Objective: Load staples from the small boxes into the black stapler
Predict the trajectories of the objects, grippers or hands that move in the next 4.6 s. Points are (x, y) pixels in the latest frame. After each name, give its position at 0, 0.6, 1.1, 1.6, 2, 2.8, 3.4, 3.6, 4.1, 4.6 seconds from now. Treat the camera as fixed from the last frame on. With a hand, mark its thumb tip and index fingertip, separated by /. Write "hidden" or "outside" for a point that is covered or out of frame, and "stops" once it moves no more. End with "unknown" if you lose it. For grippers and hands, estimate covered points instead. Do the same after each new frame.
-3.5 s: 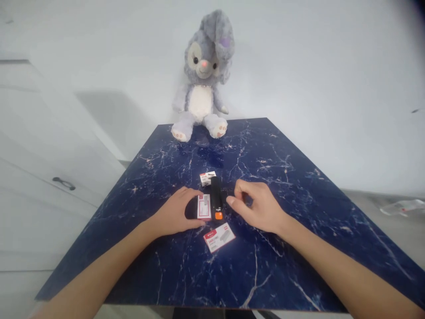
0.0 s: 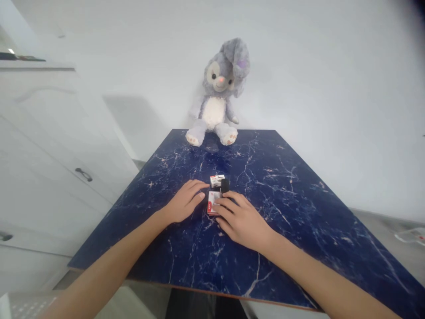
black stapler with orange button: (225, 186) (225, 186) (227, 197) (230, 198) (285, 186) (310, 183) (313, 182) (311, 182) stops
red and white staple box: (214, 202) (213, 203) (212, 204) (246, 196) (273, 189) (297, 184) (299, 183) (296, 181) stops
small white box with black print: (217, 181) (212, 182) (214, 186) (245, 179) (270, 174) (289, 170) (289, 171) (288, 170) stops
left hand: (202, 194)/(210, 187) (217, 185)/(216, 175) (208, 178)/(206, 171) unknown
right hand: (219, 218)/(213, 211) (219, 223)/(215, 212) (236, 210)/(233, 186) (235, 223)/(234, 187) (289, 206)/(284, 190) (305, 198)/(312, 173) (307, 198)/(312, 173) (308, 200)/(312, 174) (347, 193)/(345, 177) (232, 186)/(226, 170)

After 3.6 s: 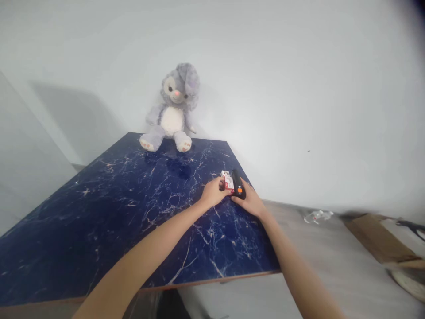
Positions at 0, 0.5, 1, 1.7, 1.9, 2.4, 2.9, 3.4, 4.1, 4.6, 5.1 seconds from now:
black stapler with orange button: (238, 183) (237, 182) (237, 182) (237, 182) (237, 182) (237, 182) (237, 182) (207, 181) (163, 179) (128, 175) (129, 179)
red and white staple box: (228, 183) (228, 185) (228, 185) (228, 185) (228, 185) (228, 185) (228, 185) (228, 185) (155, 179) (124, 170) (126, 172)
red and white staple box: hidden (227, 192) (227, 192) (227, 192) (227, 192) (227, 192) (227, 192) (227, 192) (153, 188) hidden hidden
small white box with black print: (226, 175) (224, 175) (224, 175) (224, 175) (224, 175) (224, 175) (224, 175) (224, 175) (161, 170) (139, 163) (140, 165)
left hand: (231, 192)/(229, 182) (170, 186)/(173, 182) (159, 198)/(167, 187) (160, 207)/(169, 190) unknown
right hand: (234, 197)/(238, 177) (255, 190)/(255, 178) (173, 189)/(169, 174) (177, 195)/(169, 182) (172, 202)/(165, 195) (173, 202)/(165, 197) (172, 201)/(166, 198) (218, 165)/(228, 158) (158, 171)/(169, 171) (144, 162)/(143, 172) (148, 166)/(146, 170)

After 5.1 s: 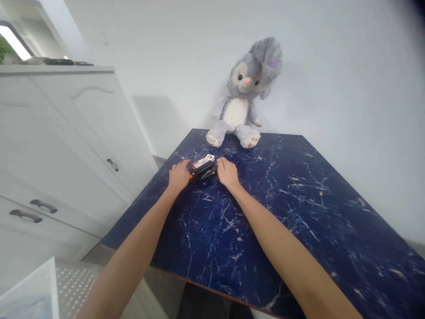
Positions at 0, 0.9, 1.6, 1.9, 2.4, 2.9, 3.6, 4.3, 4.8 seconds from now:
black stapler with orange button: (203, 171) (203, 170) (201, 173) (198, 172) (195, 172) (193, 172) (215, 170) (219, 173) (219, 173)
left hand: (185, 169)/(190, 160) (194, 182)/(192, 176) (196, 181)/(196, 174) (191, 179)/(189, 175) (191, 180)/(188, 175) (194, 181)/(192, 164) (200, 166)/(197, 158) (193, 164)/(192, 155) (194, 163)/(195, 157)
right hand: (220, 160)/(215, 163) (216, 175)/(218, 175) (216, 177)/(221, 178) (226, 175)/(224, 174) (229, 165)/(228, 164) (218, 181)/(213, 184) (230, 161)/(225, 156) unknown

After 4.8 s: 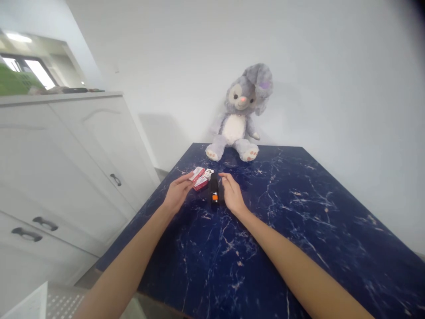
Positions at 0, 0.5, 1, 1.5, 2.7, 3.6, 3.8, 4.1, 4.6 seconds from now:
red and white staple box: (197, 175) (200, 179) (209, 181) (208, 186) (206, 180) (209, 188) stops
left hand: (192, 181)/(193, 174) (196, 183)/(197, 181) (201, 187)/(203, 186) (203, 189)/(202, 188) (202, 190)/(201, 184) (210, 203)/(209, 178) stops
right hand: (225, 179)/(219, 177) (229, 179)/(226, 181) (225, 179)/(223, 183) (223, 180)/(214, 182) (219, 180)/(212, 172) (213, 179)/(213, 178) (215, 176)/(213, 177) (217, 175)/(216, 178) (219, 177)/(215, 179)

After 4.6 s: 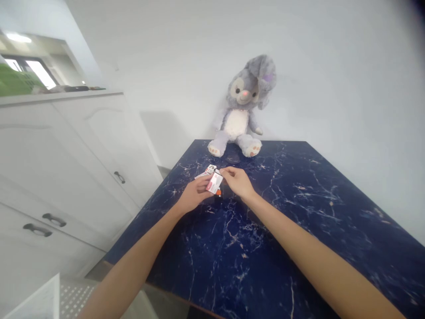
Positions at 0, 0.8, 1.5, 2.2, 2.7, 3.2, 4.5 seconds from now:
black stapler with orange button: (219, 191) (219, 191) (215, 180) (209, 178) (208, 178) (205, 176) (204, 175)
red and white staple box: (214, 183) (199, 190) (207, 184) (220, 196) (215, 188) (211, 186) (212, 184)
red and white staple box: (201, 175) (201, 175) (195, 183) (190, 190) (184, 186) (181, 184) (195, 189)
left hand: (215, 195)/(214, 175) (195, 179)/(196, 172) (206, 187)/(207, 181) (220, 200)/(220, 194) (215, 194)/(213, 186) (211, 191)/(208, 177) (192, 191)/(190, 173)
right hand: (222, 171)/(218, 174) (221, 179)/(222, 173) (216, 186)/(220, 175) (236, 182)/(231, 169) (237, 188)/(229, 181) (238, 188)/(230, 183) (239, 185)/(232, 180)

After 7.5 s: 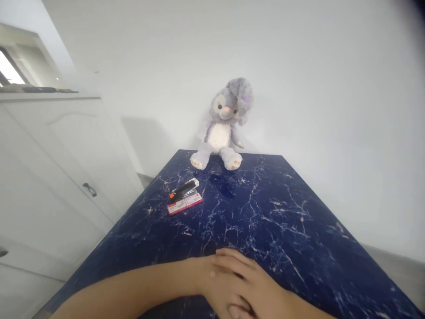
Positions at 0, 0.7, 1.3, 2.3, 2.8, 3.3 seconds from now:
black stapler with orange button: (183, 191) (190, 186) (218, 216) (219, 222) (220, 220) (217, 223)
red and white staple box: (193, 199) (193, 199) (220, 233) (235, 233) stops
red and white staple box: (176, 207) (176, 207) (204, 257) (209, 258) stops
small white box with black print: (195, 182) (198, 181) (216, 206) stops
left hand: (244, 310)/(244, 306) (189, 195)/(193, 183) (214, 227)/(216, 208) (209, 243)/(213, 234) (212, 237)/(212, 233) (210, 237)/(217, 216)
right hand: (230, 316)/(212, 274) (234, 281)/(214, 268) (233, 246)/(227, 238) (238, 239)/(241, 231) (226, 269)/(218, 256) (222, 272)/(215, 257)

